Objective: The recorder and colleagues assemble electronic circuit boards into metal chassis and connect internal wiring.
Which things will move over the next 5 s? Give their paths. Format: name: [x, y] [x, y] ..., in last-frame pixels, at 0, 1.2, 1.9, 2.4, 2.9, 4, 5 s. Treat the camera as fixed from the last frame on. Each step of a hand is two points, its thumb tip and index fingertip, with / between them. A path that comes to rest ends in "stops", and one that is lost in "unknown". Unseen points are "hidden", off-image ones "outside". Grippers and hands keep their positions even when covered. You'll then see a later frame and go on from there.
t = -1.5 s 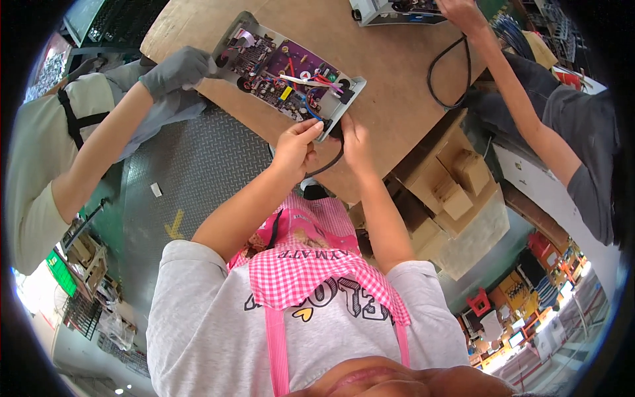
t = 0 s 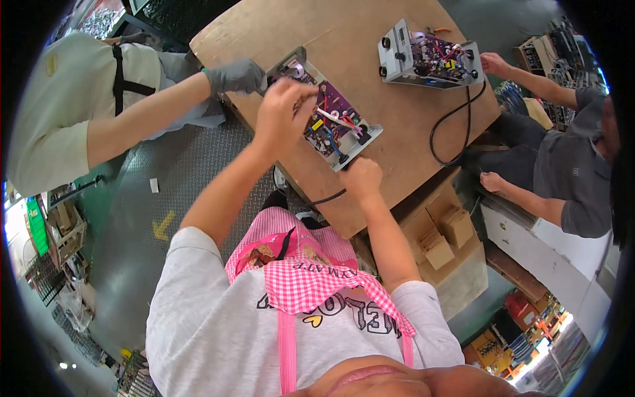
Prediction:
open metal chassis with purple circuit board: [324, 114] [321, 120] [317, 115] [312, 113] stops
left hand: [312, 99]/[312, 91] [306, 63]/[292, 62] [300, 57]/[282, 58] stops
right hand: [338, 167]/[355, 169] [341, 175]/[352, 177] [340, 174]/[348, 173] [344, 174]/[347, 174] [336, 178]/[341, 179] [338, 178]/[339, 178] [330, 173]/[335, 179]

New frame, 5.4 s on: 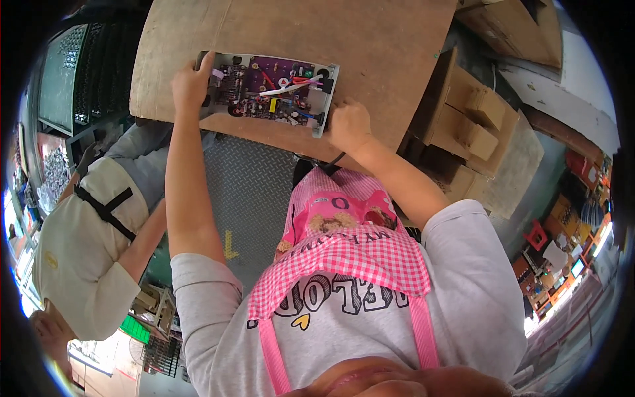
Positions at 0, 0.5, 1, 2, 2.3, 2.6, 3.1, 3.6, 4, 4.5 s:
open metal chassis with purple circuit board: [269, 91] [267, 93] [267, 93] [267, 90] [272, 88] [329, 59] [322, 27] [321, 8] [318, 27] [318, 27]
black power cable: [337, 159] [342, 154] [342, 156] [345, 153] [343, 158] [320, 154] [305, 128] [278, 140] [254, 142] [277, 149]
left hand: [213, 53]/[201, 69] [212, 54]/[200, 70] [212, 53]/[201, 68] [210, 54]/[200, 68] [219, 43]/[212, 63] outside [292, 132]/[302, 139] [252, 199]/[249, 204] [222, 179]/[224, 190] [239, 164]/[235, 161]
right hand: [328, 126]/[336, 119] [331, 139]/[338, 137] [331, 129]/[333, 126] [328, 134]/[332, 131] [317, 140]/[318, 134] [304, 116]/[310, 119] [299, 94]/[299, 98] [296, 63]/[294, 67] [300, 95]/[298, 100] [313, 128]/[317, 121]

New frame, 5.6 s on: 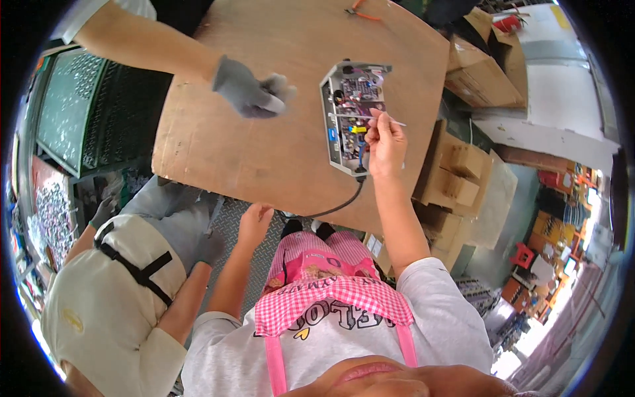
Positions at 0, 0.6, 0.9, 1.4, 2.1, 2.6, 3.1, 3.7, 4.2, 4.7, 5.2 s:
white zip tie: [369, 118] [375, 162] [381, 154] [386, 152] [384, 158] [389, 160] [388, 161] [391, 161] [390, 160] [383, 159] [380, 160]
left hand: [270, 211]/[269, 208] [336, 173]/[336, 173] [317, 167]/[314, 167] [308, 169]/[304, 169] [341, 172]/[339, 171] [345, 183]/[345, 177] [350, 179]/[353, 173] stops
right hand: [384, 114]/[374, 112] [373, 162]/[366, 156] [387, 157]/[386, 155] [387, 157]/[388, 155] [372, 171]/[376, 171] [380, 174]/[381, 177] [370, 180]/[368, 175] [368, 177]/[366, 175] [367, 175]/[373, 170] stops

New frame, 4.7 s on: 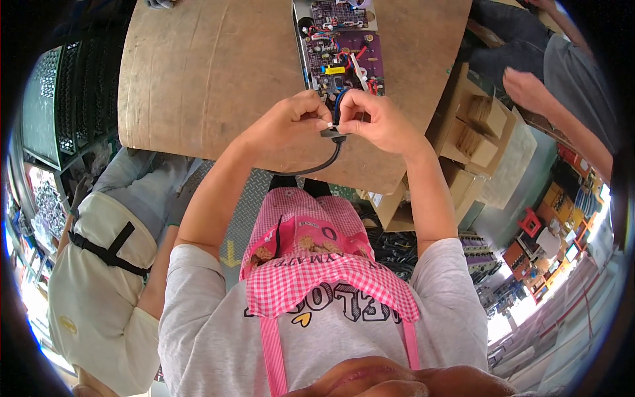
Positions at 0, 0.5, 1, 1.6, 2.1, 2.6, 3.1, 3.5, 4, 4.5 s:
white zip tie: [331, 125] [333, 127] [334, 126] [325, 121] [322, 114] [322, 115] [323, 113] [309, 115] [331, 121] [332, 123]
left hand: [324, 126]/[325, 123] [323, 128]/[327, 124] [326, 126]/[330, 122] [322, 124]/[323, 120] [316, 114]/[320, 113] [319, 118]/[320, 113] [318, 117]/[317, 113] [304, 125]/[302, 116] [323, 126]/[324, 120] [324, 128]/[321, 124]
right hand: [341, 129]/[349, 120] [343, 129]/[348, 121] [344, 130]/[348, 122] [335, 122]/[342, 112] [333, 117]/[341, 109] [332, 116]/[343, 109] [330, 113]/[343, 108] [316, 114]/[324, 107] [337, 126]/[335, 115] [339, 125]/[341, 118]

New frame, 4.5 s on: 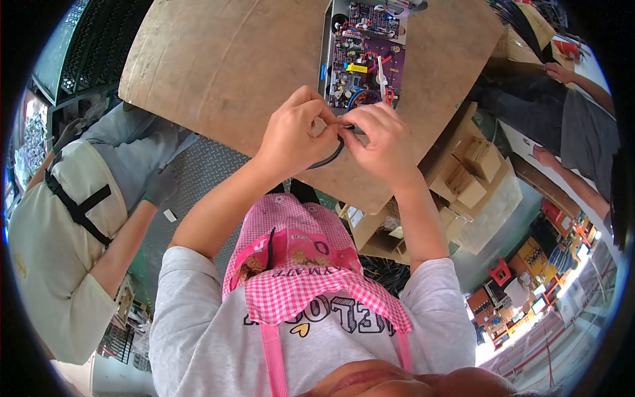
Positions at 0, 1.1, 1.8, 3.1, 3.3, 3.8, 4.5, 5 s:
white zip tie: [340, 124] [338, 122] [327, 116] [340, 120] [340, 120] [339, 118] [344, 118] [338, 125]
left hand: [331, 128]/[328, 123] [332, 121]/[326, 120] [329, 112]/[326, 114] [331, 122]/[323, 115] [336, 120]/[326, 118] [335, 122]/[323, 126] [342, 122]/[330, 123] [333, 128]/[322, 132]
right hand: [347, 129]/[351, 122] [352, 125]/[354, 118] [356, 121]/[355, 115] [358, 121]/[355, 119] [358, 123]/[354, 120] stops

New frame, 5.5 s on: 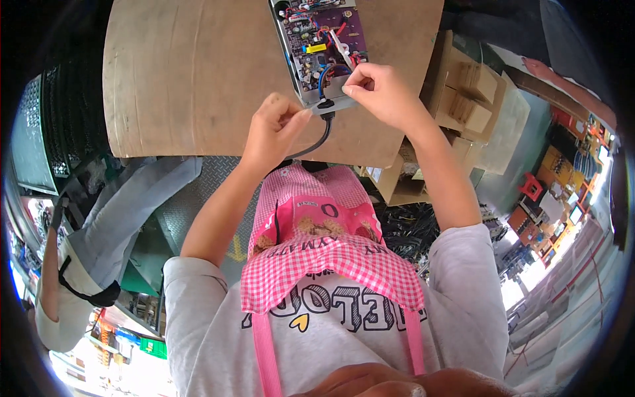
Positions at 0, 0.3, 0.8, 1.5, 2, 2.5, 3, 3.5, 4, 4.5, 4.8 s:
black power cable: [314, 147] [314, 147] [314, 147] [314, 147] [314, 147] [314, 147] [305, 144] [284, 158] [284, 202] [287, 308] [315, 324]
white zip tie: [321, 103] [323, 99] [325, 104] [323, 103] [307, 110] [307, 110] [307, 110] hidden hidden hidden hidden
left hand: [305, 114]/[297, 120] [295, 97]/[297, 111] [281, 71]/[289, 90] [277, 73]/[282, 87] [251, 112]/[254, 111] [272, 135]/[270, 141] [308, 154]/[301, 144] [266, 197]/[259, 195] [261, 236]/[255, 230] [265, 298]/[256, 276] [264, 273]/[261, 258]
right hand: [347, 94]/[350, 91] [333, 97]/[337, 94] [329, 96]/[332, 96] [328, 97]/[329, 95] [361, 101]/[365, 99] [355, 116]/[359, 114] [358, 165]/[361, 162] [371, 166]/[372, 163] [304, 216]/[301, 205] [257, 281]/[252, 273] [307, 328]/[288, 328]

